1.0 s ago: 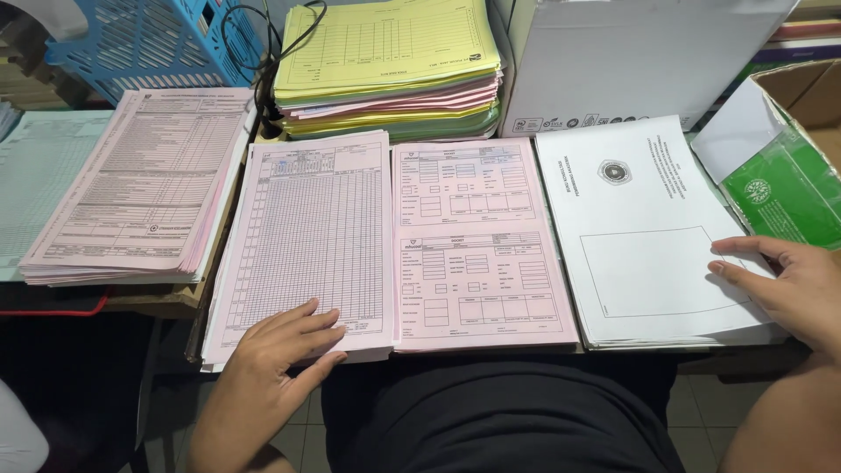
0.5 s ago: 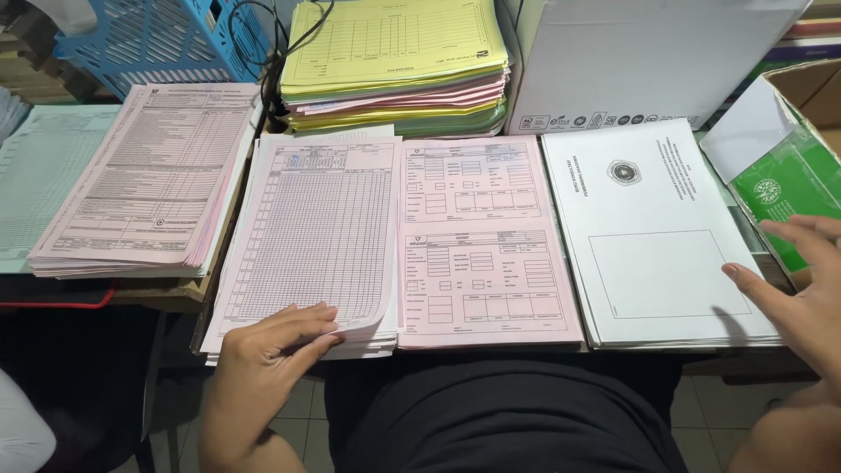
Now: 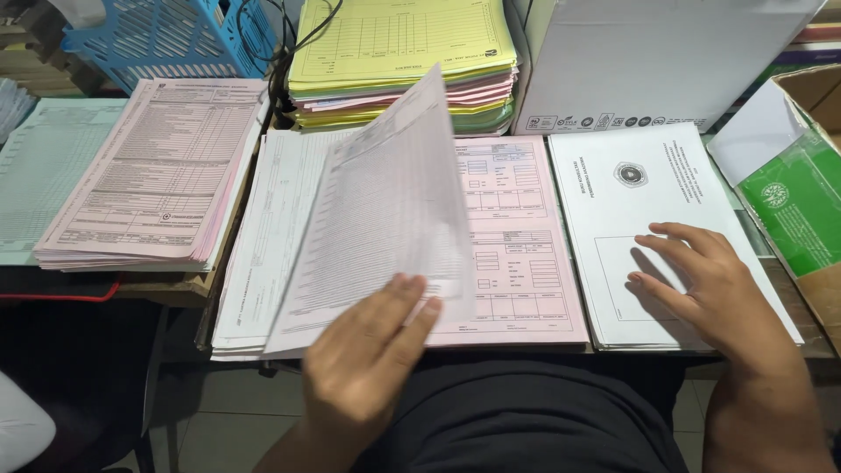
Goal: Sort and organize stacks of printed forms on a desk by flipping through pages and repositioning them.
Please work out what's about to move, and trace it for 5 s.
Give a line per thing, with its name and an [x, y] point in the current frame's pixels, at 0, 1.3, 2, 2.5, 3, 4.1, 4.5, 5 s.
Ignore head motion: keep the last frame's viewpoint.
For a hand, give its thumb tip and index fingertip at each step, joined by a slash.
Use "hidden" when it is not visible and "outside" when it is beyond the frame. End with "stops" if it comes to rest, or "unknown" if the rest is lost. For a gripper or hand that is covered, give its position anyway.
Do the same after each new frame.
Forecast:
pink form with dense grid: [384, 226] [494, 234] stops
white form with lined table: [276, 230] [276, 230] [276, 230] [276, 230] [276, 230] [331, 222] [456, 225] [628, 233]
left hand: [409, 329]/[433, 305] [546, 342]/[543, 308] [532, 347]/[529, 322] [434, 339]/[435, 299] [354, 349]/[358, 320] [328, 302]/[323, 290] [503, 351]/[509, 349] [440, 337]/[431, 318]
right hand: [638, 283]/[638, 245] [634, 282]/[630, 252] [634, 282]/[630, 251] [635, 283]/[630, 251] [641, 286]/[632, 252] [645, 285]/[636, 252] [616, 326]/[603, 255] [730, 271]/[718, 253]

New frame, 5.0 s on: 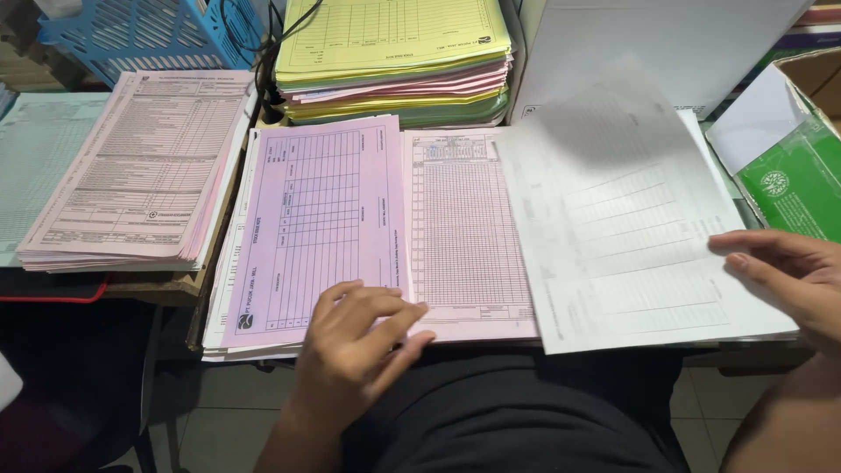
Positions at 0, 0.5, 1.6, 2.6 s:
white form with lined table: [624, 223] [654, 226] [648, 220] [648, 220]
purple form with table: [322, 226] [322, 226] [330, 218] [502, 236]
left hand: [432, 334]/[423, 314] [368, 349]/[363, 307] [334, 313]/[340, 296] [545, 326]/[553, 326]
right hand: [728, 261]/[715, 243] [748, 266]/[750, 235] [673, 267]/[676, 230] [635, 268]/[631, 241]

